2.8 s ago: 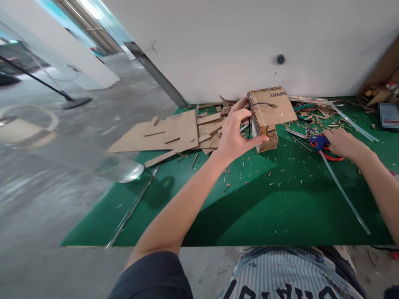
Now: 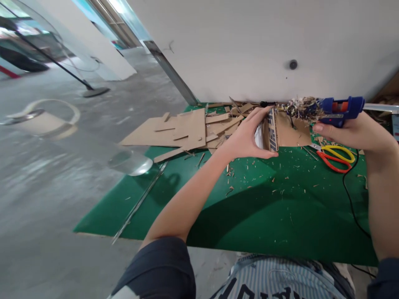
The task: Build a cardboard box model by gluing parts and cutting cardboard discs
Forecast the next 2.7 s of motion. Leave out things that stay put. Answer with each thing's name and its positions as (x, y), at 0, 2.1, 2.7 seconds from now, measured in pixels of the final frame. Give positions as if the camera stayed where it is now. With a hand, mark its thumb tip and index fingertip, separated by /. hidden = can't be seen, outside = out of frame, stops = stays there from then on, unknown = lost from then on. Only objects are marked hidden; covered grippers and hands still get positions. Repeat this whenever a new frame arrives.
cardboard box model with black string: (284, 130) (271, 111) (260, 106)
blue hot glue gun: (334, 110) hidden (310, 118)
left hand: (275, 160)/(273, 107) (277, 143)/(259, 96) (272, 129)/(245, 95)

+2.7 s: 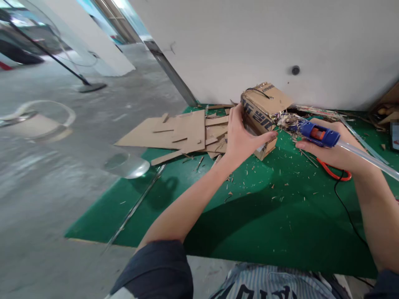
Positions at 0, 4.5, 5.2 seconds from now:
cardboard box model with black string: (263, 115) (266, 161) (266, 160)
blue hot glue gun: (315, 133) (297, 145) (296, 145)
left hand: (275, 138)/(248, 103) (266, 124)/(276, 133) (266, 124)/(269, 122)
right hand: (292, 145)/(308, 142) (307, 146)/(302, 136) (304, 147)/(303, 137)

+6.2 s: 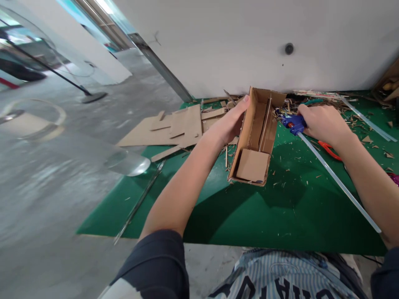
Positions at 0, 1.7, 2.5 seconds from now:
blue hot glue gun: (294, 123) (289, 124) (287, 128)
left hand: (251, 95)/(266, 105) (250, 99)/(258, 106) (255, 101)/(267, 115)
right hand: (305, 124)/(301, 114) (299, 125)/(298, 113) (297, 127)/(295, 115)

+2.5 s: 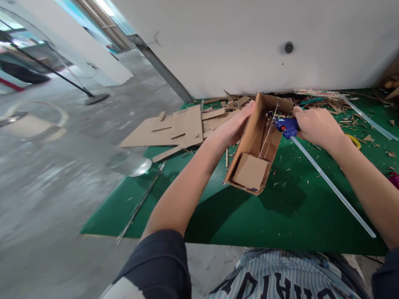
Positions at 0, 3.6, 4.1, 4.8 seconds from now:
cardboard box model with black string: (257, 145) hidden (251, 127) (266, 116)
blue hot glue gun: (288, 127) (288, 123) (293, 119) (345, 74)
right hand: (298, 126)/(296, 114) (296, 123)/(293, 115) (300, 119)/(297, 109) (318, 73)/(311, 76)

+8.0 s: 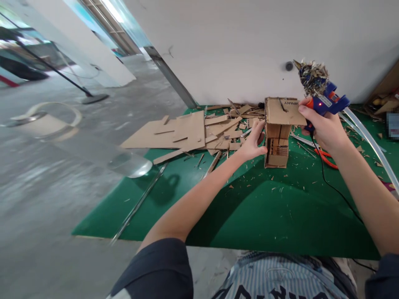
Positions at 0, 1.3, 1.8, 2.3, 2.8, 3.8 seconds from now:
cardboard box model with black string: (279, 130) (274, 125) (274, 126) (272, 125) (274, 126) hidden
blue hot glue gun: (324, 96) (331, 103) (330, 105) (329, 106) (330, 105) (323, 101)
left hand: (263, 154)/(268, 121) (265, 158)/(259, 117) stops
right hand: (295, 106)/(297, 108) (310, 118)/(326, 127) (311, 121)/(327, 129) (309, 124)/(326, 130) (310, 119)/(325, 129) (303, 113)/(307, 121)

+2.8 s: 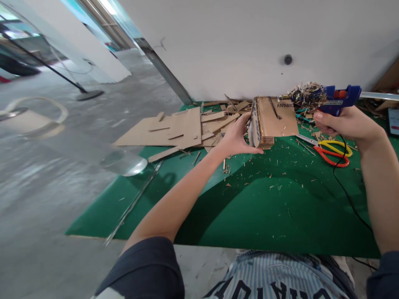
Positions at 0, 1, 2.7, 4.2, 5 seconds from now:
cardboard box model with black string: (272, 122) hidden (264, 142) (262, 147) (261, 145)
blue hot glue gun: (332, 98) (324, 94) (313, 98) (310, 100) (309, 101)
right hand: (310, 114)/(326, 124) (303, 107)/(307, 116) (293, 101)/(294, 104) (289, 111)/(291, 108) (281, 113)/(287, 108)

